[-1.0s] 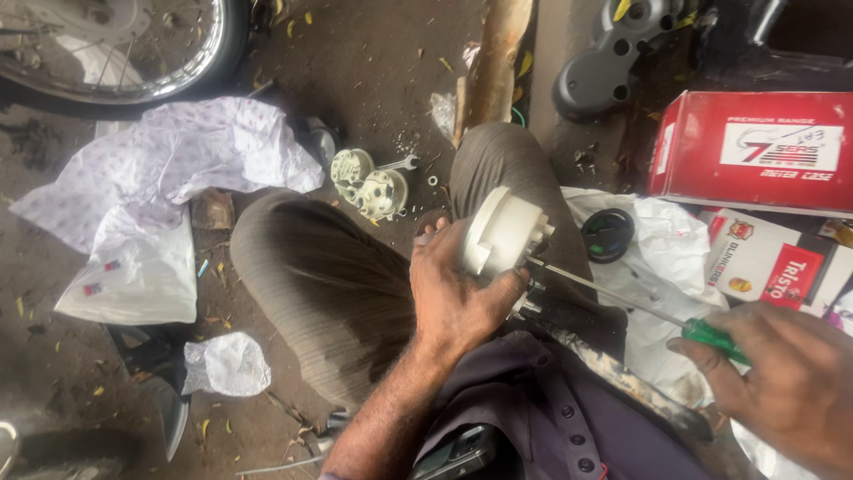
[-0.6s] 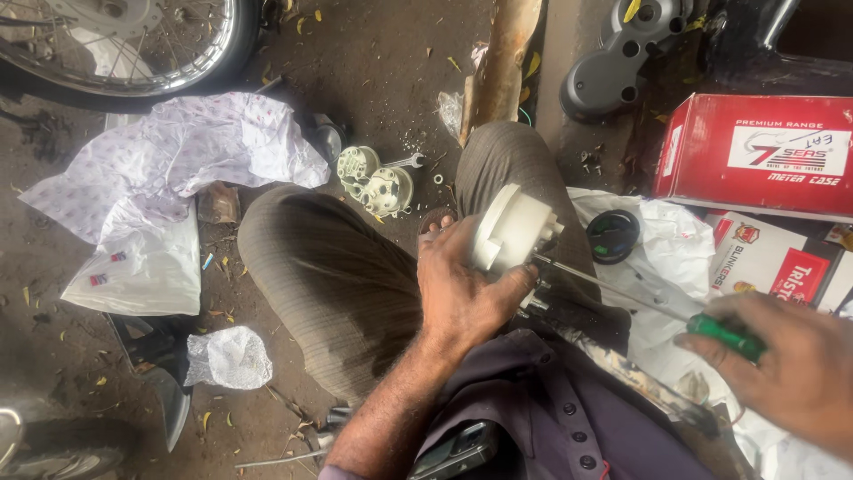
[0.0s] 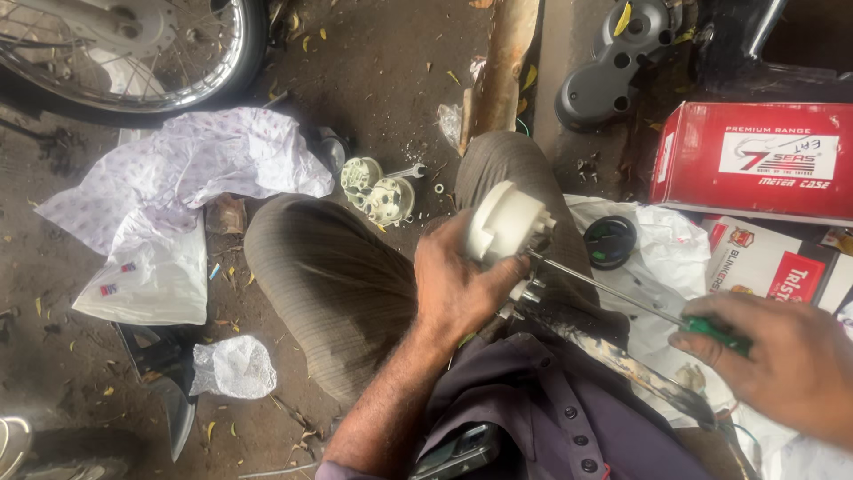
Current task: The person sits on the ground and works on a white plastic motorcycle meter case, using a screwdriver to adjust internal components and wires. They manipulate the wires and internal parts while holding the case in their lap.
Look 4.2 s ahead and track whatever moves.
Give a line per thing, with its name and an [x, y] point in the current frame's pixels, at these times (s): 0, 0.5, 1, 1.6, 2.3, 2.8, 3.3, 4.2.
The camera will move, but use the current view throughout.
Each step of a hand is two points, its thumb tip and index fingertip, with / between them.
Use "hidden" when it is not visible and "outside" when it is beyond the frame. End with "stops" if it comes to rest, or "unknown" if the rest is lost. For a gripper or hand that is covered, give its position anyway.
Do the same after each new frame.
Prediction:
white plastic meter case with wiring harness: [508, 240] [496, 231] [488, 229] [497, 239] [495, 240] [486, 230] stops
long green-handled screwdriver: [658, 313] [652, 304] [641, 306] [639, 312] [639, 314] [628, 299] [637, 285] [641, 285]
left hand: [520, 261]/[501, 228] [491, 228]/[475, 190] [483, 230]/[470, 190] [490, 244]/[481, 199] [493, 247]/[479, 196] [478, 228]/[467, 182] [484, 231]/[470, 189] [475, 228]/[463, 181]
right hand: [682, 342]/[688, 312] [697, 344]/[689, 310] [676, 347]/[677, 313] [680, 350]/[658, 310] [689, 356]/[664, 325] [670, 333]/[648, 298] [689, 344]/[668, 291] [699, 323]/[677, 289]

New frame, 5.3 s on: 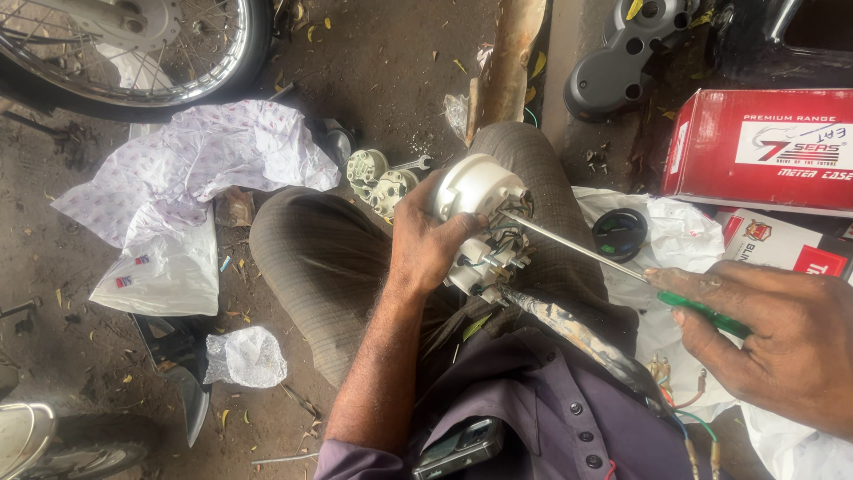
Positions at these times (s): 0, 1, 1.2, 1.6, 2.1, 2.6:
white plastic meter case with wiring harness: [484, 224] [484, 223] [484, 223] [491, 226] [487, 220] [457, 211]
long green-handled screwdriver: [632, 273] [633, 277] [633, 278] [638, 274] [643, 272] [668, 332]
left hand: [480, 223]/[463, 175] [479, 222]/[463, 174] [478, 224]/[463, 174] [488, 226]/[470, 179] [482, 213]/[467, 172] [378, 165]/[394, 156]
right hand: [679, 316]/[656, 268] [686, 319]/[656, 276] [679, 316]/[658, 268] [705, 326]/[659, 292] [699, 282]/[661, 273] [690, 364]/[693, 345]

